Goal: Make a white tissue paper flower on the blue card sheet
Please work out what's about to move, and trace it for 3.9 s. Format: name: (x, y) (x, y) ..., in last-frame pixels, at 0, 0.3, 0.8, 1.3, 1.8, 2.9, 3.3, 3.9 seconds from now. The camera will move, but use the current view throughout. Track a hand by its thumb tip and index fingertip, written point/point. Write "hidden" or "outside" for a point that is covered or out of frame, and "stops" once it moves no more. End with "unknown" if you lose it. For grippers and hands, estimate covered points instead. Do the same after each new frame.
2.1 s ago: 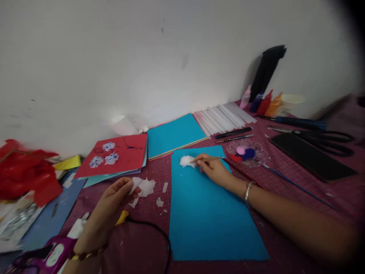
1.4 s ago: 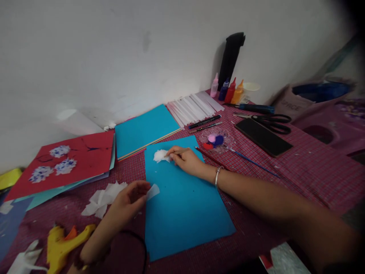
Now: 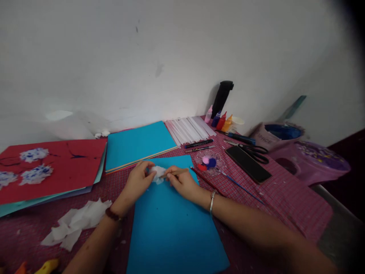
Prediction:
wooden craft stick: (174, 173) (168, 191) (181, 165) (176, 169) (176, 169) (175, 171) (175, 170) (173, 175)
left hand: (154, 171)/(155, 167) (150, 170)/(154, 165) (109, 172)/(113, 169) (93, 221)/(104, 209) (89, 211)/(87, 204) (68, 240)/(68, 246) (64, 234)/(54, 254) (105, 201)/(99, 201)
right hand: (168, 174)/(164, 179) (164, 190)/(162, 191) (172, 166)/(172, 170) (168, 171)/(168, 177) (168, 172)/(167, 177) (168, 173)/(167, 177) (167, 173)/(168, 178) (165, 178)/(164, 182)

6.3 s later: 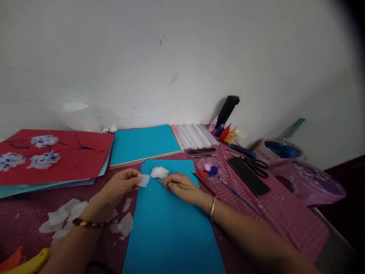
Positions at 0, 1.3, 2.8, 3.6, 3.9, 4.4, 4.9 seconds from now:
wooden craft stick: (170, 181) (175, 180) (171, 199) (174, 183) (173, 178) (177, 177) (184, 182)
white tissue paper piece: (143, 180) (158, 178) hidden hidden hidden hidden hidden
white tissue paper piece: hidden hidden hidden hidden (148, 184) (155, 187) (161, 178)
left hand: (145, 178)/(140, 178) (157, 175)/(153, 174) (143, 165)/(141, 166) (132, 216)/(125, 226) (149, 180)/(141, 186) (158, 183)/(159, 184) (160, 176)/(160, 173)
right hand: (170, 185)/(165, 189) (172, 182)/(168, 185) (164, 193)/(162, 191) (174, 184)/(170, 188) (173, 182)/(167, 184) (173, 179)/(168, 181) (177, 182)/(173, 185)

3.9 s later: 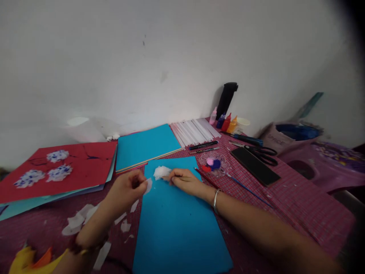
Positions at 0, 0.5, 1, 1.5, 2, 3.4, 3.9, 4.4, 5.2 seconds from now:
wooden craft stick: (174, 177) (178, 175) (185, 179) (176, 182) (176, 185) (175, 178) (177, 174) (178, 175) (176, 182)
white tissue paper piece: (148, 186) (158, 187) (163, 178) (162, 175) hidden hidden hidden hidden hidden
white tissue paper piece: hidden hidden hidden hidden hidden hidden (164, 180) (157, 192) (163, 178)
left hand: (149, 182)/(142, 188) (159, 183)/(161, 184) (162, 176)/(162, 173) (160, 170)/(160, 171) (153, 166)/(153, 165) (109, 223)/(108, 226) (165, 178)/(163, 182) (159, 189)/(156, 189) (162, 174)/(159, 176)

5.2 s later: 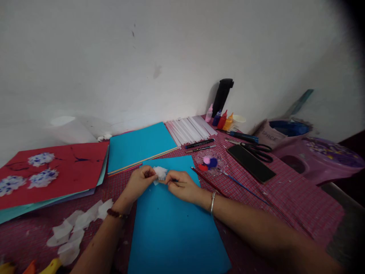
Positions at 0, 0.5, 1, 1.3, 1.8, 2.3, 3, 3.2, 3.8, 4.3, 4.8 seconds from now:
wooden craft stick: (172, 183) (171, 192) (171, 200) (182, 177) (177, 182) (169, 185) (170, 175) (170, 176) (179, 180) (169, 183) (172, 200)
left hand: (157, 175)/(154, 178) (157, 172)/(155, 177) (154, 168)/(155, 176) (118, 169)/(117, 175) (107, 238)/(113, 229) (105, 208)/(107, 205) (156, 180)/(150, 181) (155, 182)/(150, 183) (154, 178)/(152, 179) (155, 179)/(153, 178) (149, 176)/(152, 176)
right hand: (172, 185)/(167, 187) (168, 191)/(164, 192) (165, 194)/(164, 193) (176, 179)/(174, 181) (172, 184)/(169, 186) (168, 187)/(164, 189) (171, 180)/(167, 180) (171, 180)/(167, 180) (173, 181)/(168, 183) (170, 186)/(165, 188) (166, 194)/(163, 195)

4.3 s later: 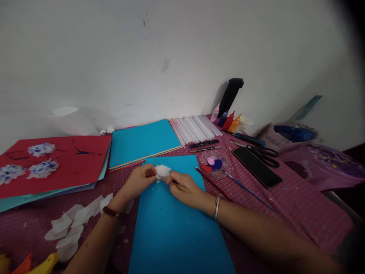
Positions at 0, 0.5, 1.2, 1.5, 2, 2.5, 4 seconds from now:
wooden craft stick: (173, 182) (174, 200) (180, 182) (178, 182) (173, 177) (172, 175) (177, 181)
white tissue paper piece: hidden hidden hidden hidden (138, 175) (147, 177) (163, 180)
left hand: (158, 177)/(156, 176) (152, 174)/(155, 173) (89, 207)/(86, 212) (108, 203)/(110, 199) (142, 178)/(140, 170) (147, 174)/(141, 177) unknown
right hand: (173, 185)/(169, 187) (169, 193)/(166, 194) (175, 185)/(172, 186) (175, 185)/(172, 186) (173, 181)/(169, 182) (173, 179)/(169, 179) (170, 180)/(172, 186)

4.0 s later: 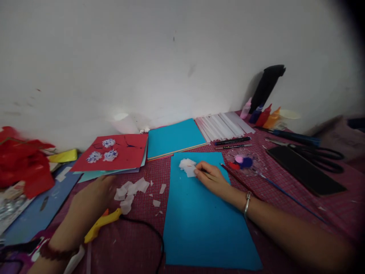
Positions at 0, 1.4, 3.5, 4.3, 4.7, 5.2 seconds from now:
wooden craft stick: (202, 171) (202, 171) (223, 177) (259, 172) (229, 192) outside
blue card sheet: (205, 212) (205, 212) (205, 212) (197, 222) (203, 228) (203, 228)
white tissue paper piece: (190, 171) (200, 239) (200, 239) (200, 239) (200, 239) (211, 273)
right hand: (196, 170)/(198, 175) (195, 174)/(193, 177) (212, 175)/(212, 180) (250, 164)/(238, 165) (215, 197)/(213, 199) outside

